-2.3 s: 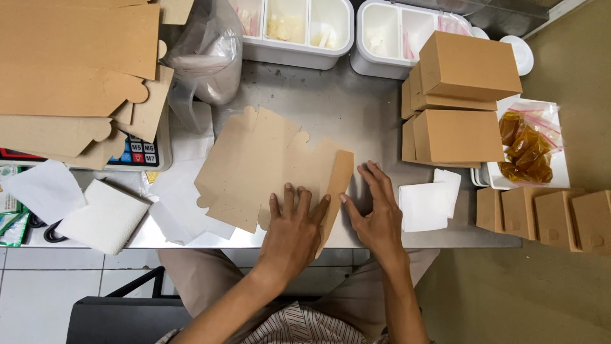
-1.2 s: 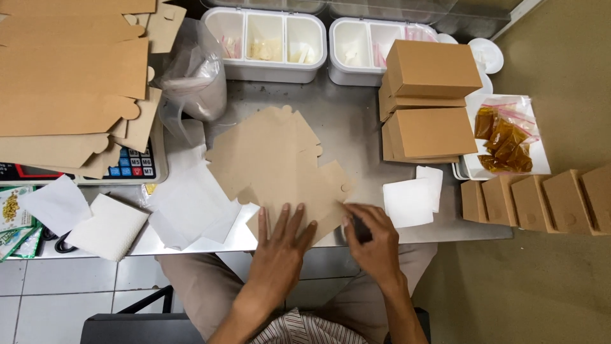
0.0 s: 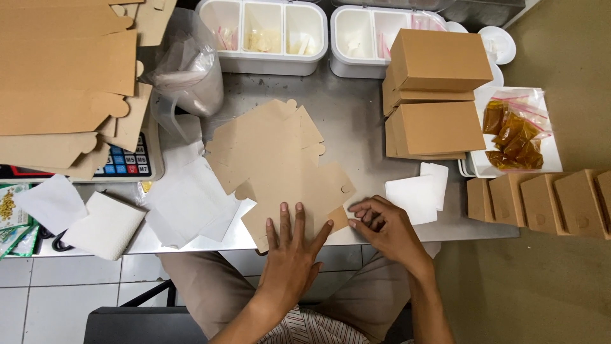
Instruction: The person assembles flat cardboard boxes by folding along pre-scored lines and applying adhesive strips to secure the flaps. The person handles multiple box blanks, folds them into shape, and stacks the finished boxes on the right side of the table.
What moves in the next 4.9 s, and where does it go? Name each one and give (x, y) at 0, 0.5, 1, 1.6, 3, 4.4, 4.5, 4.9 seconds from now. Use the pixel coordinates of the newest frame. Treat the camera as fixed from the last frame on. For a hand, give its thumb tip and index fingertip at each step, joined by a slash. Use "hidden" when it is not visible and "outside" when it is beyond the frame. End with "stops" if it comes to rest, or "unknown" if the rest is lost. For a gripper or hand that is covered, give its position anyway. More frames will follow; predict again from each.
flat brown cardboard box blank: (280, 174) (280, 172) (280, 172) (279, 172) (270, 178) (269, 162) stops
left hand: (320, 266)/(331, 221) (319, 264)/(331, 220) (318, 264)/(331, 219) (318, 264)/(331, 219) (286, 265)/(282, 245) (290, 231)/(279, 197) (284, 226)/(278, 196) (294, 233)/(279, 198)
right hand: (350, 223)/(348, 213) (350, 224)/(350, 214) (341, 204)/(350, 209) (348, 222)/(350, 209) (318, 213)/(307, 208) (296, 223)/(301, 183) stops

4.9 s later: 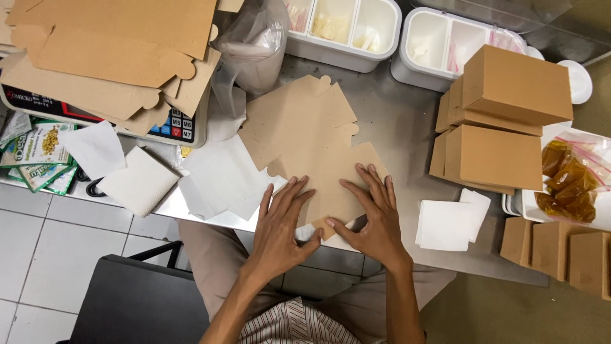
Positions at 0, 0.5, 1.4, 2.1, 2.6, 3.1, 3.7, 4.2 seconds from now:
left hand: (322, 230)/(315, 191) (328, 239)/(318, 194) (332, 248)/(334, 219) (304, 220)/(295, 225) (312, 214)/(316, 212) (352, 228)/(362, 198) (363, 235)/(363, 200) (363, 235)/(364, 199)
right hand: (325, 221)/(339, 182) (327, 222)/(340, 183) (375, 202)/(363, 187) (388, 210)/(387, 181) (371, 197)/(374, 191) (379, 205)/(376, 185) (374, 192)/(377, 174) (368, 181)/(375, 166)

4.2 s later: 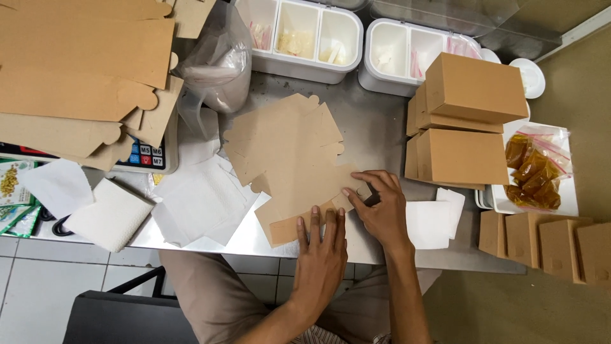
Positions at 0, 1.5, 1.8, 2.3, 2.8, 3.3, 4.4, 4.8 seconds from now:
left hand: (345, 245)/(342, 210) (276, 244)/(276, 218) (275, 246)/(275, 215) (283, 236)/(282, 204) (281, 226)/(283, 197) (283, 238)/(285, 201) (284, 244)/(286, 208) (281, 231)/(287, 217)
right hand: (345, 191)/(351, 176) (340, 200)/(326, 202) (335, 206)/(321, 203) (295, 224)/(308, 196) stops

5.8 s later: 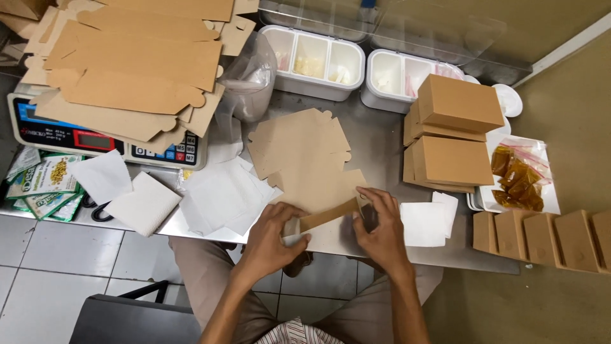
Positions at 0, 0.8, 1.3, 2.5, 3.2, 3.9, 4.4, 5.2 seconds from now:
flat brown cardboard box blank: (307, 170) (314, 171) (316, 184) stops
left hand: (308, 239)/(306, 218) (336, 238)/(342, 212) (345, 244)/(333, 232) (346, 253)/(334, 224) (344, 251)/(334, 225) (320, 243)/(333, 216) stops
right hand: (357, 217)/(356, 190) (385, 230)/(367, 207) (376, 213)/(373, 199) (346, 216)/(351, 209) (346, 201)/(354, 206) (346, 230)/(353, 231) (348, 205)/(355, 208) (347, 236)/(356, 234)

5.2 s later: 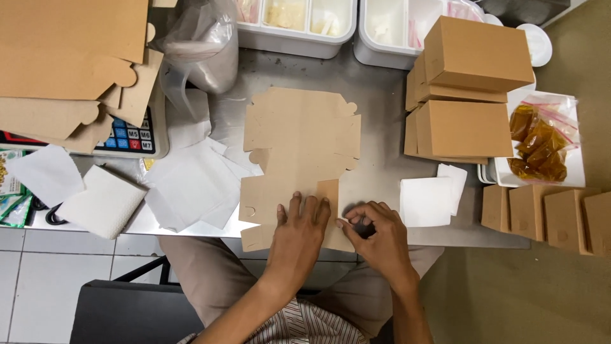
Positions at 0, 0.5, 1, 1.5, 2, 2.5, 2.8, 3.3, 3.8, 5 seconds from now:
flat brown cardboard box blank: (300, 169) (300, 169) (298, 170) (311, 170) stops
left hand: (309, 228)/(323, 200) (309, 231)/(324, 201) (294, 241)/(282, 215) (271, 238)/(257, 211) (281, 228)/(283, 215) (273, 185)/(268, 187) (275, 199)/(270, 203) (275, 224)/(271, 226) (276, 198)/(272, 202) (278, 223)/(272, 228)
right hand: (339, 223)/(348, 221) (337, 198)/(345, 198) (340, 184)/(338, 179) (352, 193)/(331, 184) (296, 206)/(329, 167) (298, 206)/(334, 160) (299, 206)/(333, 160) (297, 205)/(333, 161) stops

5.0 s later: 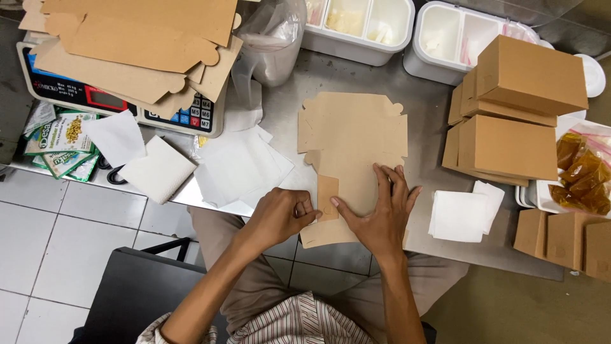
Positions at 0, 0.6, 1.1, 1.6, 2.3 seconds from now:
left hand: (313, 214)/(308, 218) (318, 188)/(312, 194) (317, 180)/(311, 185) (313, 209)/(309, 214) (294, 203)/(343, 192)
right hand: (334, 201)/(373, 166) (334, 200)/(374, 165) (336, 201)/(374, 166) (336, 201)/(374, 166) (408, 213)/(383, 175)

